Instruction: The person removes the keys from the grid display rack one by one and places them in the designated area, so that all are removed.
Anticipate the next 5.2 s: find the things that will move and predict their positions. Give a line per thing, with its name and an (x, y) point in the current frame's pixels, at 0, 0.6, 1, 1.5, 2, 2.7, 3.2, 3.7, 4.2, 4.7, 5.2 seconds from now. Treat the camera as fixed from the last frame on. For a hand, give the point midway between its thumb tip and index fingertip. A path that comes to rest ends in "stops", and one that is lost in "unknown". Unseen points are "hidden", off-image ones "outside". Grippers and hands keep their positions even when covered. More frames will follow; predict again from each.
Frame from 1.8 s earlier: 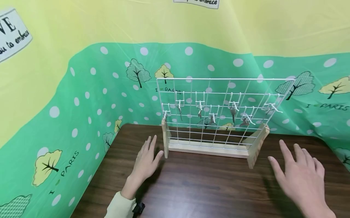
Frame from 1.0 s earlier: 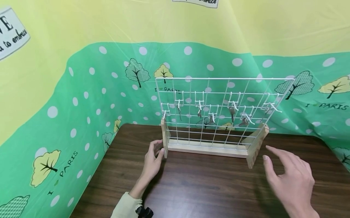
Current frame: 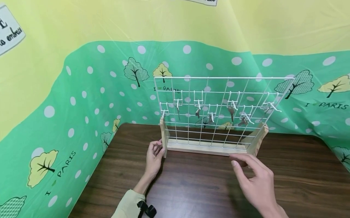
silver key: (164, 119) (164, 119) (164, 119) (164, 119) (164, 119) (164, 120) (162, 124) (160, 126) (163, 138) (170, 150) (173, 158)
right hand: (238, 159) (209, 158) (189, 148) (176, 135) (173, 126) (167, 120) (165, 121) (163, 123) (165, 133) (175, 145) (179, 155)

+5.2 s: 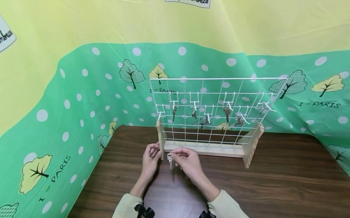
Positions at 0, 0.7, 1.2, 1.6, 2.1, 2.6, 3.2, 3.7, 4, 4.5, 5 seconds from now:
silver key: (170, 160) (169, 171) stops
right hand: (176, 156) (175, 167) (175, 169) (176, 169) (176, 169) (176, 168) (177, 162) (177, 153) (176, 146) (181, 131) (179, 119)

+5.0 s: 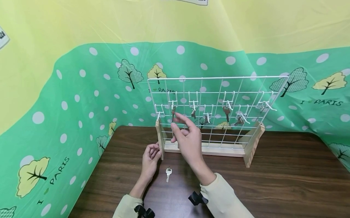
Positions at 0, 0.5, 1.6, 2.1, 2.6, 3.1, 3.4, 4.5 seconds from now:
silver key: (173, 111) (173, 111) (171, 115) (170, 118) (169, 131) (173, 139) (176, 144) (178, 156)
right hand: (178, 119) (178, 114) (174, 114) (174, 117) (174, 127) (177, 136) (179, 141) (184, 153)

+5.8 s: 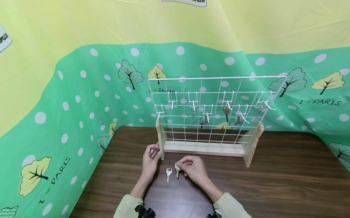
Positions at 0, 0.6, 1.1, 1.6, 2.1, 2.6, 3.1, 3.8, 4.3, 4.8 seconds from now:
right hand: (182, 166) (184, 170) (184, 170) (184, 171) (184, 171) (183, 166) (185, 154) (192, 135) (199, 124) (200, 113)

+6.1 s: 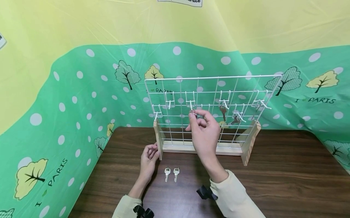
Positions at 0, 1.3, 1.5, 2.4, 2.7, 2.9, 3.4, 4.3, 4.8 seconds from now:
silver key: (192, 115) (186, 134) (185, 136) (186, 149) (187, 154) (186, 157) (185, 166) (185, 172) (185, 174)
right hand: (196, 113) (190, 130) (189, 133) (192, 145) (193, 151) (192, 155) (190, 162) (191, 170) (191, 171)

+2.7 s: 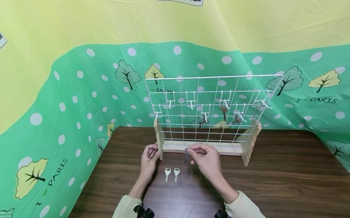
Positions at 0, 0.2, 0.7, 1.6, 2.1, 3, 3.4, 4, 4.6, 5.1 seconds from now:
silver key: (187, 154) (186, 157) (186, 166) (186, 172) stops
right hand: (193, 151) (192, 155) (191, 162) (192, 170) (192, 171) (192, 170) (192, 169) (191, 169) (193, 164) (195, 154)

